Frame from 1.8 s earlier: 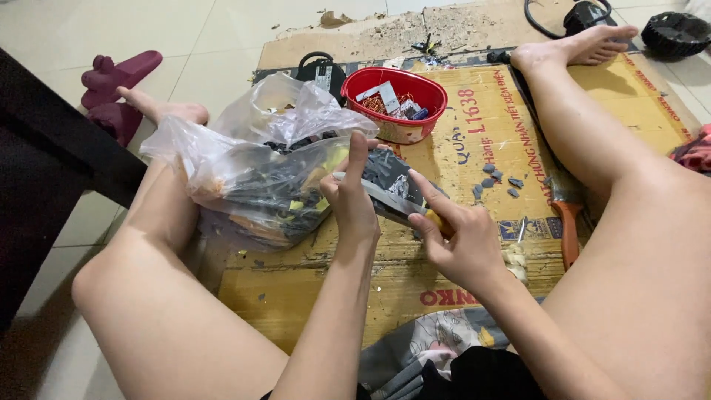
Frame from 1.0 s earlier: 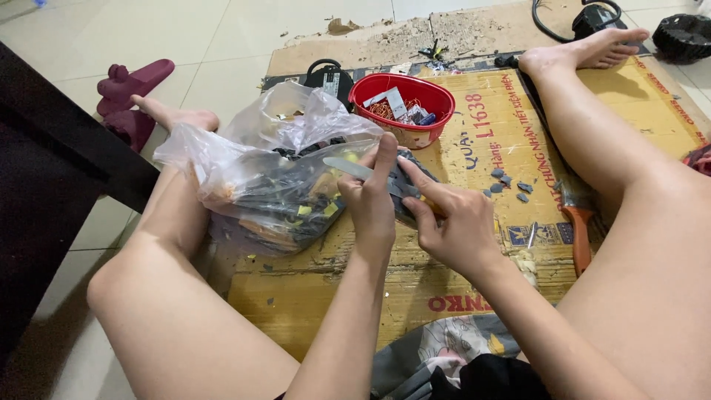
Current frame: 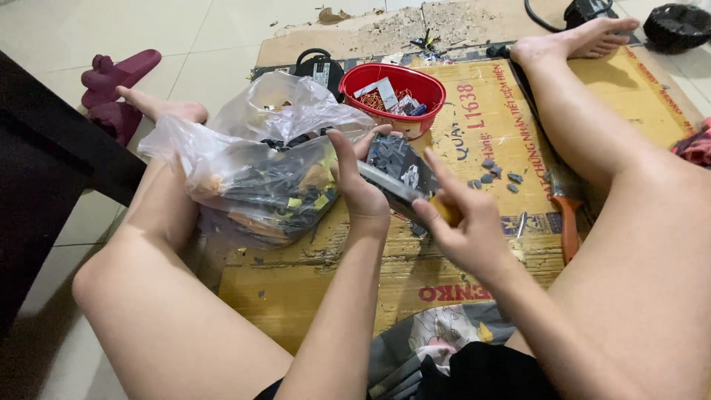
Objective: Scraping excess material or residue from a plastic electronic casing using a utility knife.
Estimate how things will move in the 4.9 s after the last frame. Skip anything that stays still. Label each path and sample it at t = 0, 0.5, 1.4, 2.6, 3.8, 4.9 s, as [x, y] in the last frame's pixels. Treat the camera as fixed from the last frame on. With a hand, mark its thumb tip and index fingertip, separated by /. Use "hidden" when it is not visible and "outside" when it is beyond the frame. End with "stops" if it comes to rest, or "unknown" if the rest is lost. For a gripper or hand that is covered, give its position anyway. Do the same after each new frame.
dark gray oblong electronic casing: [396, 170] [415, 162] [414, 161] [376, 210] [399, 220] [400, 228]
knife with yellow handle: [424, 201] [442, 202] [432, 192] [458, 192] [433, 214] [425, 216]
left hand: [328, 132]/[385, 131] [357, 118]/[416, 123] [362, 127]/[414, 128] [356, 194]/[330, 193] [382, 241]/[350, 233] [412, 259]/[374, 208]
right hand: [421, 199]/[426, 147] [433, 204]/[437, 157] [427, 197]/[424, 152] [459, 185]/[447, 205] [436, 210]/[440, 232] [410, 202]/[442, 228]

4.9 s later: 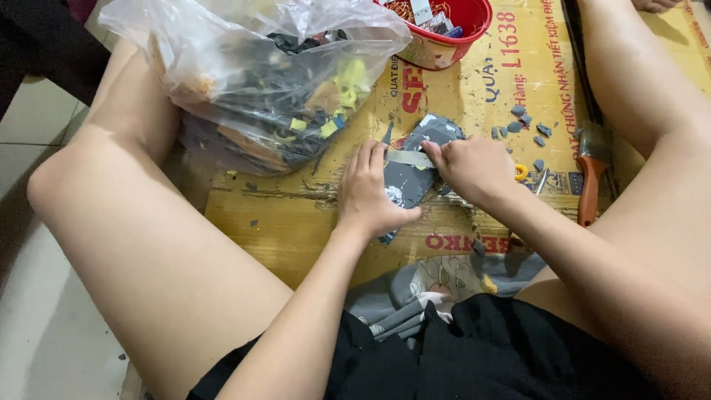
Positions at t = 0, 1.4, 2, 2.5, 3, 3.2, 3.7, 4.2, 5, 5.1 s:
knife with yellow handle: [442, 163] [443, 177] [443, 176] [432, 177] [429, 183] [428, 185] [422, 195] [436, 196] [523, 133] [521, 134]
left hand: [419, 208]/[385, 148] [420, 202]/[387, 163] [421, 202]/[379, 165] [414, 201]/[382, 167] [411, 203]/[383, 174] [406, 202]/[383, 174] [404, 198]/[380, 171] [386, 187]/[377, 184] [429, 206]/[372, 178] [432, 201]/[381, 177]
right hand: [429, 145]/[457, 179] [427, 159]/[455, 193] [423, 157]/[455, 194] [409, 160]/[435, 185] [410, 167]/[435, 193] [409, 171]/[435, 193] [406, 189]/[430, 211] [423, 187]/[440, 215] [512, 137]/[510, 162] [510, 140]/[507, 162]

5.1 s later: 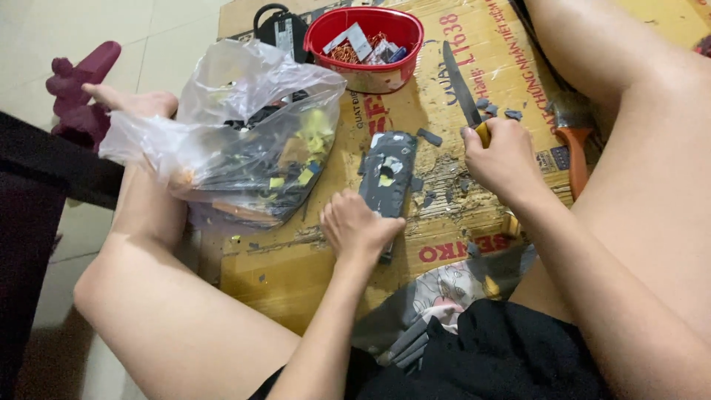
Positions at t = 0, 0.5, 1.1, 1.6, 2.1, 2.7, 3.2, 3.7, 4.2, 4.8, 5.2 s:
dark gray oblong electronic casing: [383, 191] [402, 166] [393, 167] [389, 165] [394, 174] [386, 175] [383, 175] [372, 182] [298, 210] stops
knife with yellow handle: [478, 124] [434, 161] [396, 172] [400, 178] [413, 174] [412, 177] [412, 174] [412, 178] [422, 171] [399, 188] [386, 203]
left hand: [411, 212]/[360, 202] [413, 224]/[350, 164] [422, 213]/[354, 174] [411, 205]/[359, 181] [372, 238]/[363, 236] [389, 231]/[387, 237] [390, 229]/[391, 236] [388, 245]/[394, 243] [303, 187]/[346, 172] [282, 188]/[366, 158] [272, 189]/[363, 156]
right hand: [468, 134]/[474, 154] [425, 150]/[446, 178] [384, 168]/[417, 180] [381, 172]/[418, 184] [399, 168]/[429, 194] [402, 171]/[430, 200] [402, 168]/[430, 199] [401, 171]/[427, 199] [409, 167]/[422, 191] [367, 197]/[391, 200] [347, 230]/[380, 216]

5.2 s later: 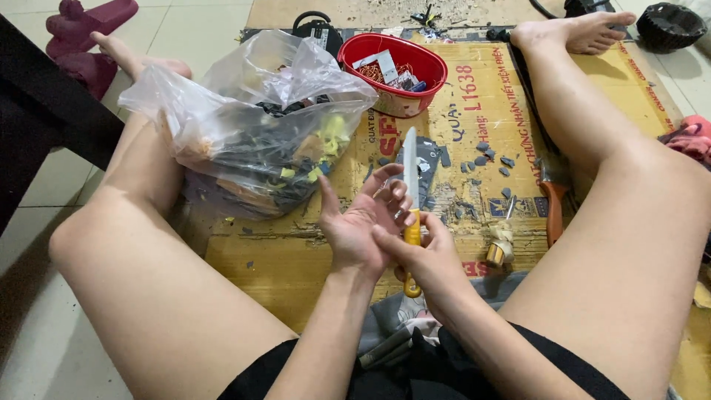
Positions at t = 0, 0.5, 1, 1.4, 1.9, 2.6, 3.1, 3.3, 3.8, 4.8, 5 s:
dark gray oblong electronic casing: [422, 178] [422, 178] [386, 189] [394, 189] [398, 190] [401, 191] [398, 191] [399, 191] [389, 192] [397, 197] [399, 195]
knife with yellow handle: [412, 211] [429, 185] [409, 196] [409, 199] [407, 204] [408, 211] [406, 212] [402, 204] [408, 204] [436, 181] [420, 211]
left hand: [313, 174]/[403, 163] [362, 214]/[341, 193] [395, 250]/[367, 194] [388, 234]/[372, 197] [387, 233]/[371, 203] [388, 235]/[372, 211] [386, 234]/[369, 211] [388, 235]/[370, 210] [390, 230]/[369, 184] [407, 246]/[365, 180] [405, 245]/[361, 182]
right hand: [374, 228]/[400, 223] [420, 180]/[433, 208] [396, 191]/[428, 209] [394, 192]/[426, 210] [391, 197]/[427, 218] [393, 204]/[426, 226] [391, 203]/[421, 227] [384, 208]/[416, 211] [385, 213]/[418, 220] [421, 182]/[446, 201] [404, 204]/[435, 220]

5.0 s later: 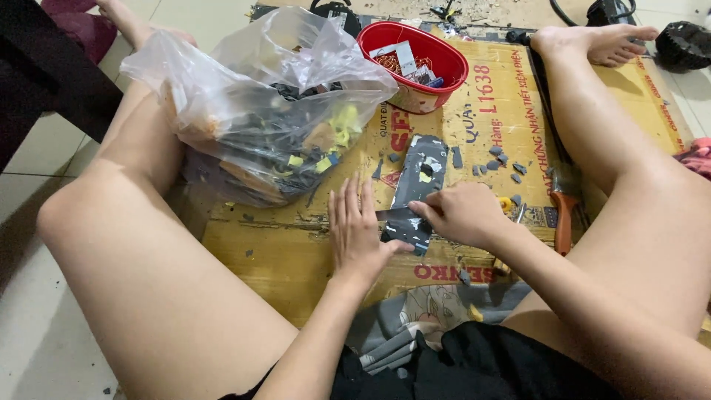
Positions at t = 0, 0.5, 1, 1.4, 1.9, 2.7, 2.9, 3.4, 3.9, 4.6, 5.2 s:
dark gray oblong electronic casing: [417, 193] [416, 194] [419, 194] [419, 192] [418, 193] [420, 191] [417, 191] [415, 194] [435, 192] stops
knife with yellow handle: [431, 211] [424, 214] [424, 221] [425, 225] [425, 233] [425, 236] [427, 231] [426, 235] [417, 211] [409, 166] [385, 159]
left hand: [410, 244]/[372, 177] [398, 245]/[384, 208] [395, 243]/[389, 207] [395, 241]/[389, 208] [395, 240]/[391, 207] [393, 238]/[394, 207] [391, 237]/[392, 205] [392, 243]/[389, 203] [315, 228]/[324, 191] [234, 194]/[229, 167] [173, 158]/[194, 146]
right hand: [415, 202]/[445, 222] [411, 207]/[439, 227] [414, 216]/[436, 236] [415, 218]/[436, 235] [411, 224]/[435, 242] [399, 227]/[433, 247] [399, 229]/[430, 250] [401, 231]/[431, 254] [381, 202]/[416, 229] [374, 150]/[402, 197] [347, 146]/[384, 186]

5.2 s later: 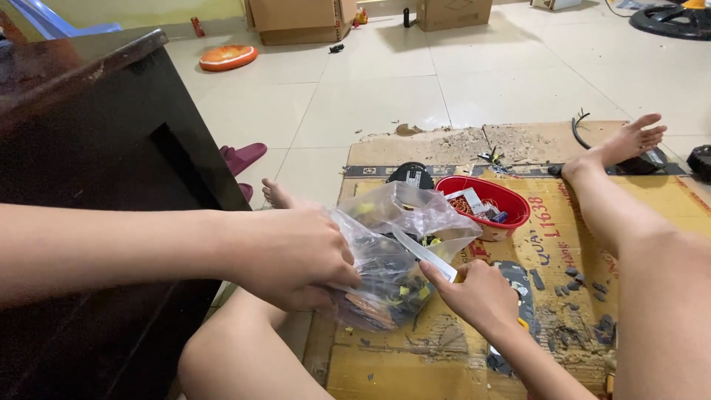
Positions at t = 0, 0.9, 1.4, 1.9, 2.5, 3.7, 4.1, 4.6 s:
dark gray oblong electronic casing: [517, 314] [517, 314] [517, 314] [517, 314] [517, 314] [498, 303] stops
knife with yellow handle: [455, 277] [461, 294] [482, 313] [507, 323] [518, 300] [511, 324] [511, 328] [513, 334]
left hand: [321, 301]/[331, 289] [321, 302]/[333, 305] [374, 284]/[383, 281] [403, 258]/[408, 266] [485, 331]/[446, 308] [493, 358]/[463, 303] [489, 355]/[462, 304] [487, 370]/[465, 297]
right hand: [422, 268]/[457, 301] [431, 284]/[465, 323] [451, 301]/[479, 343] [488, 310]/[518, 349] [513, 299]/[541, 309] [502, 315]/[526, 341] [498, 316]/[525, 344] [493, 322]/[521, 345]

